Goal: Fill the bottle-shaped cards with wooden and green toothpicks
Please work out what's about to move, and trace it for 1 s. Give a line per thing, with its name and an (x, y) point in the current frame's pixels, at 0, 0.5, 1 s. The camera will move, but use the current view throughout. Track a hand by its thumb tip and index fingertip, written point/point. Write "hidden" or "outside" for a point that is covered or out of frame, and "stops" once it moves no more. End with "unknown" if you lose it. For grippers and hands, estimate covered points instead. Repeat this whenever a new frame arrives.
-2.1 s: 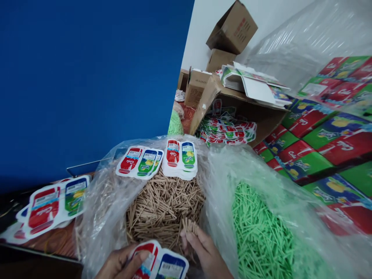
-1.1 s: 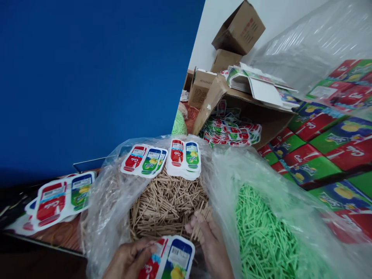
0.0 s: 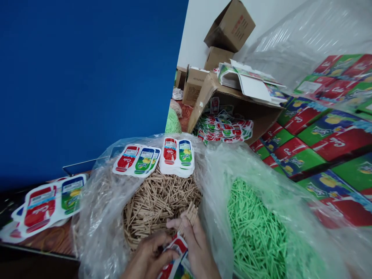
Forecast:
red and green bottle-shaped card: (177, 262) (178, 249) hidden
bunch of wooden toothpicks: (188, 218) (200, 243) (198, 237)
left hand: (178, 249)/(175, 254) (174, 243)/(181, 235) unknown
right hand: (185, 218)/(175, 218) (188, 242)/(181, 239) (188, 241)/(180, 238)

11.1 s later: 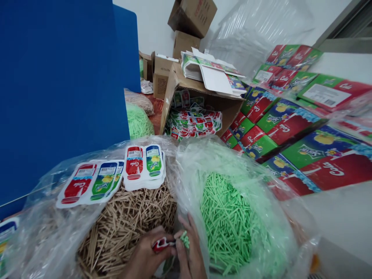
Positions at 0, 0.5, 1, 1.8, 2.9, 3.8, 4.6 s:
red and green bottle-shaped card: (167, 248) (158, 256) (141, 242) (133, 221) (142, 163) stops
red and green bottle-shaped card: (91, 182) (91, 182) (91, 182) (91, 182) (91, 182) (63, 193) outside
left hand: (173, 247)/(174, 250) (170, 253)/(165, 256) (140, 254)/(142, 243) (119, 222)/(127, 207) (110, 156)/(109, 155) (42, 185)/(40, 188) outside
right hand: (181, 241)/(176, 229) (180, 251)/(173, 239) (154, 245)/(149, 237) (140, 221)/(141, 209) (154, 159)/(155, 146) (129, 278)/outside (136, 270)/(125, 263)

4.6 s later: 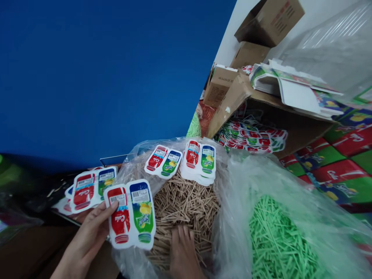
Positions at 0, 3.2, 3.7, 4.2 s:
red and green bottle-shaped card: (131, 215) (180, 215) (180, 226) (185, 225)
bunch of wooden toothpicks: hidden (213, 231) (209, 234) (209, 237)
left hand: (124, 204)/(120, 196) (183, 202)/(175, 204) unknown
right hand: (177, 243)/(169, 232) (210, 227)/(200, 224) (208, 230)/(197, 230) (208, 232)/(198, 230)

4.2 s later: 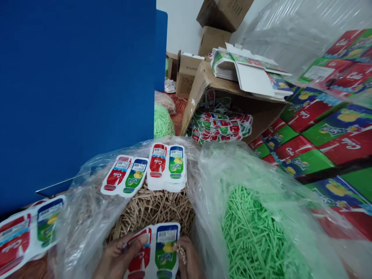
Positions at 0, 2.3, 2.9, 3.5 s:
red and green bottle-shaped card: (153, 252) (138, 265) (145, 269) (152, 267)
bunch of wooden toothpicks: (182, 254) (184, 234) (158, 229) (176, 243)
left hand: (150, 234)/(150, 241) (138, 249)/(134, 254) (155, 265)/(156, 255) (153, 264)/(156, 254)
right hand: (179, 251)/(171, 248) (181, 229)/(169, 228) (148, 235)/(139, 230) (165, 248)/(153, 241)

